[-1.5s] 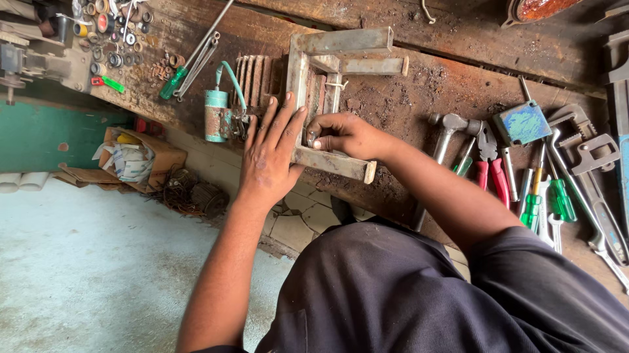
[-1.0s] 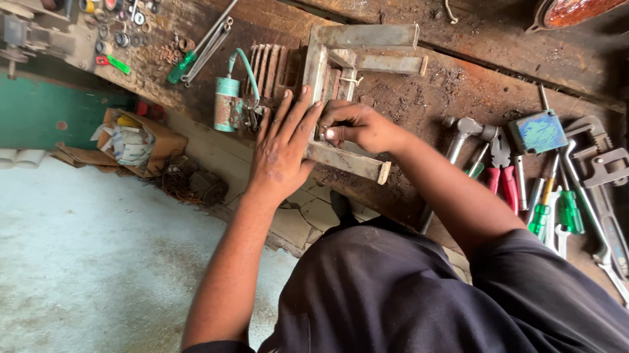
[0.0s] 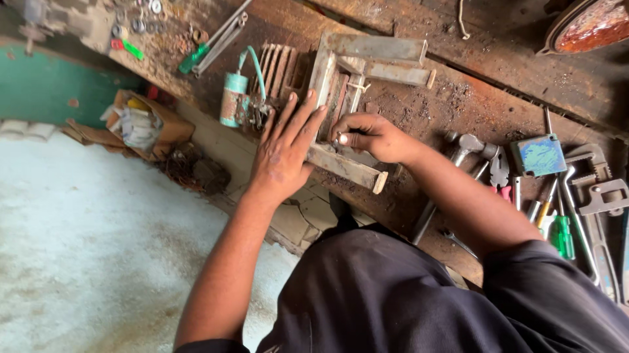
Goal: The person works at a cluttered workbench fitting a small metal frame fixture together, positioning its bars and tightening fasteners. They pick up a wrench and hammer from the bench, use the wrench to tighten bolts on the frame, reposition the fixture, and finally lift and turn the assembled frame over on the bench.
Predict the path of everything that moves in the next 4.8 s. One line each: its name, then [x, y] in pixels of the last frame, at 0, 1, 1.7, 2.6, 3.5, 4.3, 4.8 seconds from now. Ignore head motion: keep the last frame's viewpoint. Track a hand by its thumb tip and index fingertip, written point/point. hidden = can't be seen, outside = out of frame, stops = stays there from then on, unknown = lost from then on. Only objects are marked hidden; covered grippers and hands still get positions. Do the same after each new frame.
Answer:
open-ended steel spanner: [337, 143] [401, 157] [359, 117] [352, 189] [320, 175] [326, 181] [333, 171]
left hand: [310, 163]/[323, 107] [317, 157]/[326, 102] [320, 191]/[308, 175] [311, 153]/[311, 141] [343, 155]/[344, 151] stops
right hand: [340, 140]/[335, 140] [407, 148]/[402, 150] [382, 89]/[369, 88] [371, 196]/[376, 189] [322, 190]/[330, 178] [330, 197]/[338, 189] [331, 177]/[337, 178]

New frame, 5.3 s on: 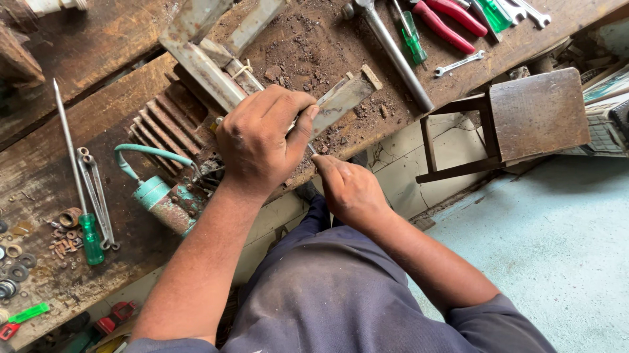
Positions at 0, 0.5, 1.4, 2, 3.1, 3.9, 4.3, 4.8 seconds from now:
open-ended steel spanner: [313, 152] [315, 156] [517, 52] [520, 7] [541, 3] stops
left hand: [312, 104]/[308, 103] [309, 107]/[306, 102] [306, 103]/[304, 99] [281, 89]/[275, 97] [313, 91]/[303, 82] [170, 251]/[167, 254] [141, 218]/[126, 226] [122, 218]/[111, 219]
right hand: [329, 178]/[317, 156] [328, 185]/[319, 164] [536, 65]/[534, 56] [531, 17]/[534, 4] [436, 96]/[419, 90] [331, 225]/[322, 214] [368, 224]/[360, 211] [358, 232]/[357, 219]

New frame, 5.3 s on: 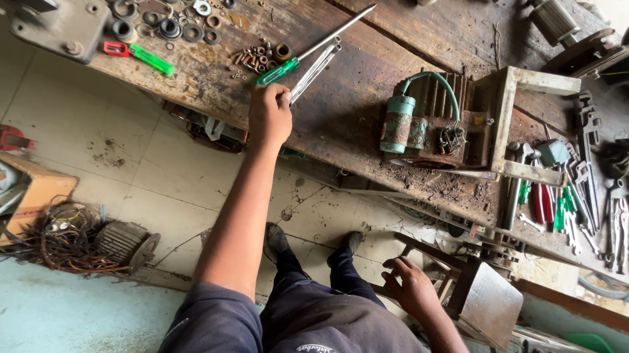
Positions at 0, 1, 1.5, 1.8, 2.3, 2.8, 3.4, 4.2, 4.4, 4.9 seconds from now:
long steel ring spanner: [314, 75] [408, 211] [461, 263] [505, 282] [499, 273] [301, 180] [310, 102] [333, 90] stops
left hand: [288, 93]/[285, 93] [339, 237]/[340, 234] [390, 258]/[396, 257] [420, 250]/[424, 251] [402, 282]/[399, 276] [269, 213]/[266, 204] [286, 116]/[282, 115] [343, 178]/[334, 146] [343, 179]/[330, 145] [336, 179]/[326, 138]
right hand: [384, 277]/[388, 267] [386, 247]/[383, 212] [440, 264]/[429, 256] [501, 287]/[491, 278] [510, 281]/[497, 271] [472, 273]/[466, 264] [415, 289]/[412, 278] [396, 259]/[398, 250] [412, 265]/[414, 257] [430, 272]/[434, 267]

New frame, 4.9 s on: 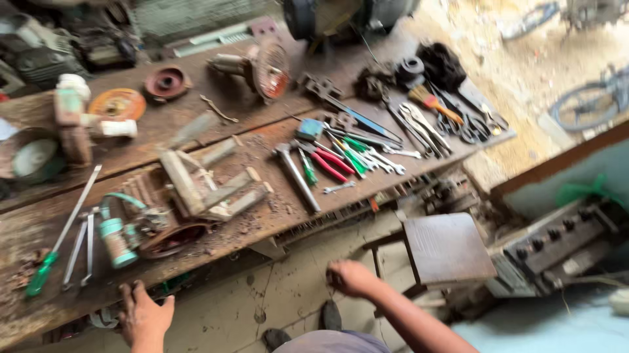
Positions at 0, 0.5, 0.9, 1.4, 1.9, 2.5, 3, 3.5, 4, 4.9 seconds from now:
shiny steel ring spanner: hidden hidden hidden hidden hidden [236, 209] [233, 206] [222, 225] [248, 264] [324, 234]
left hand: [176, 290]/[137, 271] [240, 287]/[205, 257] [228, 303]/[194, 270] [247, 278]/[211, 257] [228, 283]/[226, 279] [237, 266]/[236, 254] [243, 255]/[237, 241] [237, 259]/[238, 250] [238, 275]/[240, 274] [273, 305]/[270, 297]
right hand: [330, 284]/[332, 276] [349, 192]/[359, 198] [351, 190]/[359, 199] [361, 195]/[364, 200] [261, 277]/[254, 263] [234, 229]/[233, 218] [231, 216]/[229, 206] [224, 223]/[218, 214] [259, 267]/[252, 258] [308, 251]/[312, 255]

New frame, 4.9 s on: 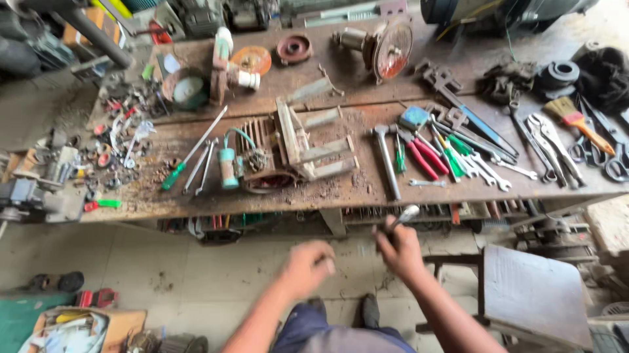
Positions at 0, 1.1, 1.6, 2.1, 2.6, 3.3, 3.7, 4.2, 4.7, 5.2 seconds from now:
shiny steel ring spanner: [398, 221] [337, 196] [331, 200] [330, 209] [370, 216] [363, 242] [315, 269] hidden hidden hidden
left hand: [330, 267]/[329, 259] [320, 133]/[316, 135] [326, 136]/[319, 138] [319, 130]/[314, 135] [316, 129]/[314, 136] [313, 124]/[313, 126] [283, 298]/[275, 301] outside [269, 278]/[268, 275] [305, 137]/[306, 133]
right hand: [377, 232]/[379, 237] [331, 197]/[334, 191] [325, 203]/[329, 199] [333, 228]/[331, 219] [377, 219]/[366, 219] [356, 254]/[351, 251] [309, 280]/[309, 269] [302, 209]/[304, 200] [330, 281]/[328, 268] [458, 201]/[465, 197]

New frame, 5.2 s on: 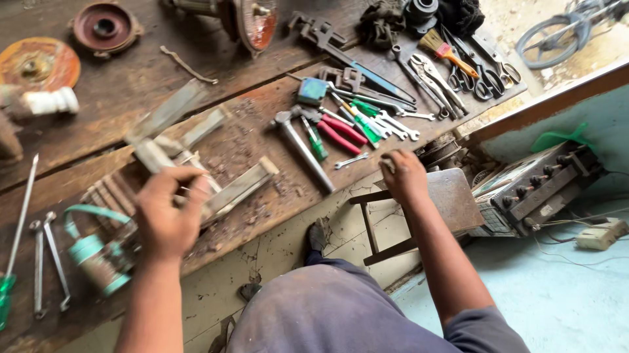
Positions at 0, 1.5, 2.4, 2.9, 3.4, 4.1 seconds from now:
open-ended steel spanner: [400, 126] [409, 142] [247, 208] [235, 223] [244, 222] [314, 199]
left hand: [205, 181]/[202, 175] [197, 170]/[192, 168] [225, 194]/[220, 178] [225, 208]/[223, 187] [224, 205]/[222, 187] [163, 258]/[159, 258]
right hand: [381, 164]/[386, 158] [411, 159]/[410, 156] [260, 228]/[261, 217] [257, 245]/[250, 225] [267, 252]/[257, 228] [339, 199]/[338, 190]

